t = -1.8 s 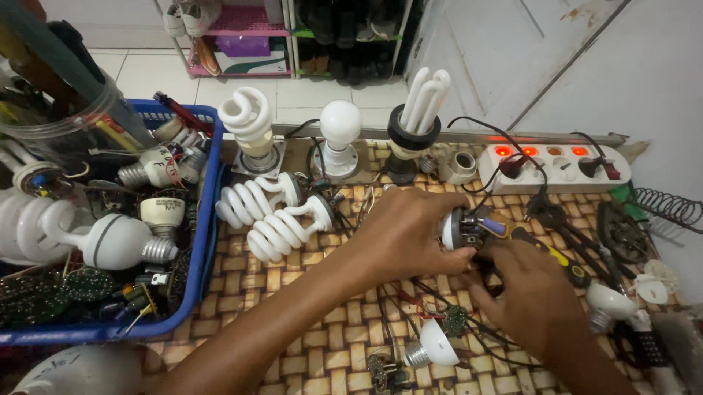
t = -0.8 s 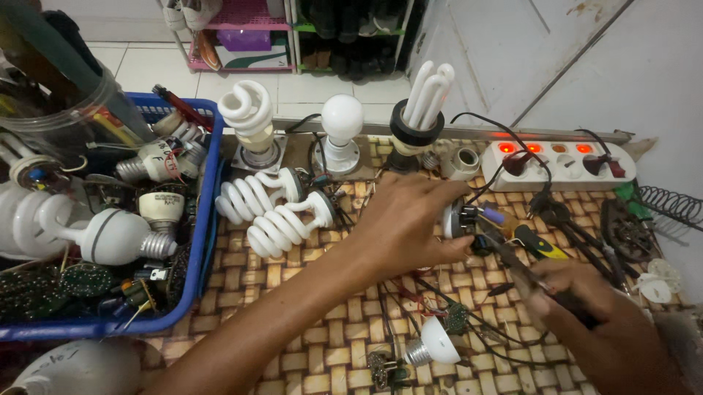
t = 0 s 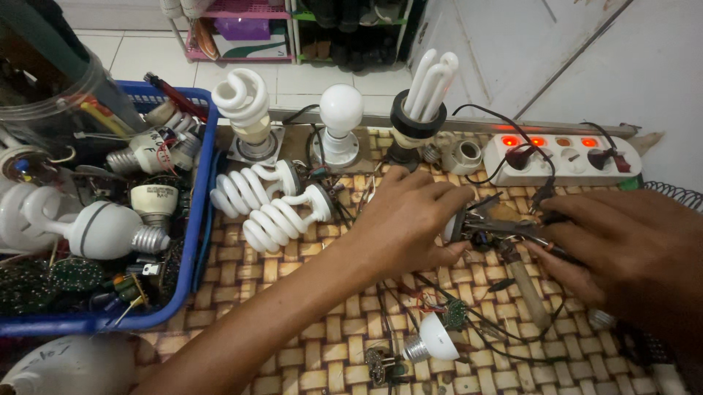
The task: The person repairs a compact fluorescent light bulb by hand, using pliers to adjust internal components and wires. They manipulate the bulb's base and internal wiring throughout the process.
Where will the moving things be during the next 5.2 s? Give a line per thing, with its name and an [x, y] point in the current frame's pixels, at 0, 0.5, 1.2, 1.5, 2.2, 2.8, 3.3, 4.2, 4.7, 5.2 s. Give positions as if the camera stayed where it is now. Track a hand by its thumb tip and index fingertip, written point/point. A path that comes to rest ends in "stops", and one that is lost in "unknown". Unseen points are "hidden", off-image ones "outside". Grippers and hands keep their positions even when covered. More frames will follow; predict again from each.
spiral CFL bulb with exposed circuit board: [453, 226] [454, 228] [449, 234] [452, 247] [440, 242] [441, 204] [435, 196] [443, 190] [445, 194] [445, 182]
black-handled pliers: [522, 230] [523, 232] [523, 234] [525, 245] [523, 214] [559, 196] [486, 187] [510, 200] [503, 199] [512, 189]
left hand: [463, 250]/[468, 197] [461, 252]/[467, 198] [463, 262]/[474, 224] [458, 279]/[463, 250] [443, 270]/[436, 237] [455, 219]/[443, 199] [444, 206]/[423, 192] [468, 207]/[458, 163] [460, 218]/[454, 155] [473, 203]/[456, 147]
right hand: [533, 250]/[548, 236] [539, 250]/[555, 236] [536, 231]/[555, 221] [573, 251]/[556, 211] [544, 213]/[515, 185] [512, 203]/[526, 179] [460, 190]/[472, 188] [481, 205]/[499, 201] [480, 200]/[493, 203] [480, 194]/[495, 190]

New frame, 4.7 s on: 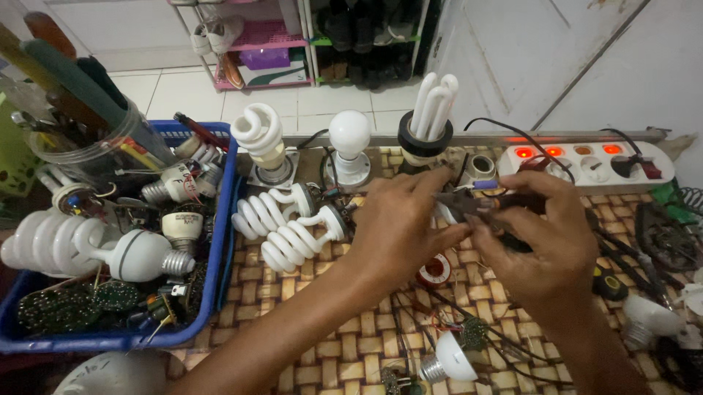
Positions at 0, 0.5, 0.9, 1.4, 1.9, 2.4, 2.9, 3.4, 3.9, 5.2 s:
spiral CFL bulb with exposed circuit board: [446, 208] [444, 197] [418, 177] [414, 176] [417, 178] [417, 181] [420, 181] [444, 190] [457, 202] [441, 240]
black-handled pliers: [489, 214] [497, 204] [466, 221] [467, 220] [459, 223] [459, 225] [464, 229] [551, 176] [568, 176] [543, 214]
left hand: [464, 231]/[451, 170] [473, 216]/[452, 163] [449, 182]/[414, 143] [434, 189]/[409, 150] [428, 190]/[409, 151] [428, 194]/[411, 154] [435, 197]/[416, 151] [467, 213]/[456, 152] [499, 232]/[481, 166] [463, 223]/[462, 196]
right hand: [479, 213]/[492, 216] [479, 207]/[494, 203] [469, 233]/[478, 226] [460, 232]/[481, 229] [457, 239]/[469, 234] [453, 238]/[470, 234] [455, 244]/[481, 250] [504, 204]/[492, 196] [484, 204]/[490, 198] [484, 210]/[490, 209]

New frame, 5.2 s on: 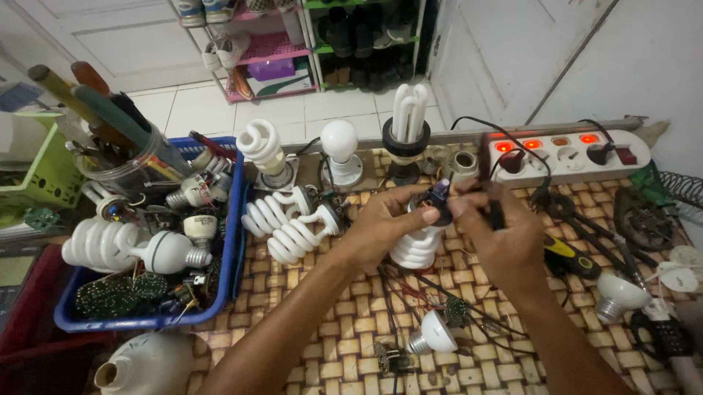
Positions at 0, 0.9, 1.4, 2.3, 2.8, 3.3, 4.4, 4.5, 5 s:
spiral CFL bulb with exposed circuit board: [421, 230] [422, 240] [427, 246] [419, 238] [416, 240] [417, 236] [394, 214] [396, 215] [399, 223]
black-handled pliers: [491, 203] [523, 166] [520, 165] [493, 250] [445, 274] stops
black test lead wire with clips: [491, 320] [491, 320] [491, 320] [491, 320] [491, 320] [528, 298] [606, 287] [583, 287] [603, 281]
left hand: [437, 214]/[439, 191] [446, 226]/[451, 201] [456, 244]/[458, 215] [440, 214]/[450, 197] [435, 207]/[442, 200] [433, 204]/[441, 195] [398, 175]/[411, 179] [401, 175]/[413, 174] [409, 184]/[423, 179]
right hand: [454, 203]/[460, 202] [477, 189]/[472, 186] [488, 190]/[484, 207] [481, 235]/[488, 233] [520, 280]/[523, 287] [542, 320]/[539, 304] outside [652, 268]/[645, 241] outside

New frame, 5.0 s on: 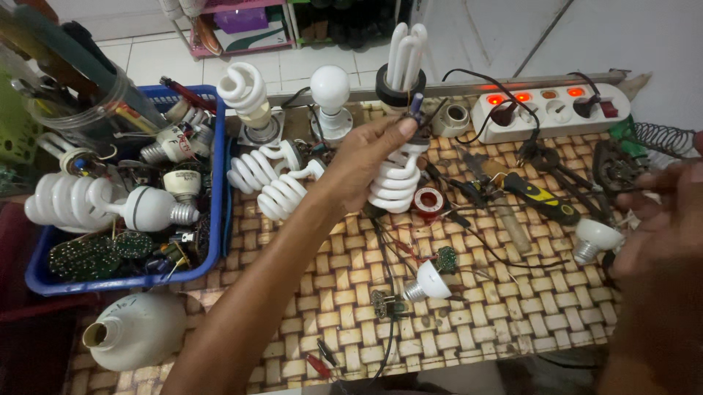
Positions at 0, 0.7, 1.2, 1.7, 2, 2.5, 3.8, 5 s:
spiral CFL bulb with exposed circuit board: [398, 170] [405, 199] [405, 199] [428, 211] [437, 212] [442, 216] stops
black test lead wire with clips: [582, 225] [579, 276] [589, 250] [528, 246] [523, 254] [527, 257] [519, 256] [513, 257]
left hand: [410, 127]/[422, 125] [440, 167]/[444, 168] [439, 164]/[435, 175] [463, 205]/[468, 180] [472, 222]/[480, 195] [477, 226]/[483, 203] stops
right hand: [696, 172]/[701, 144] [651, 311]/[640, 268] [646, 222]/[662, 207] [535, 207]/[531, 189] [528, 202]/[521, 190] [536, 210]/[528, 201] stops

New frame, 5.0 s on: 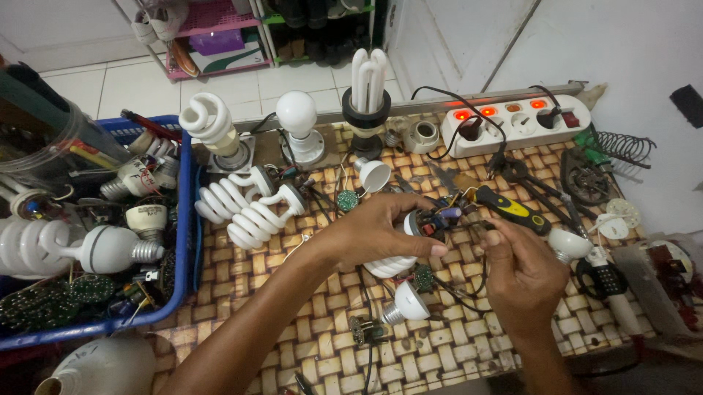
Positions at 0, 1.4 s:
spiral CFL bulb with exposed circuit board: [404, 241] [388, 214]
black test lead wire with clips: [483, 274] [499, 233]
left hand: [442, 250]/[450, 223] [427, 206]/[418, 183]
right hand: [498, 232]/[490, 219] [527, 283]/[529, 278]

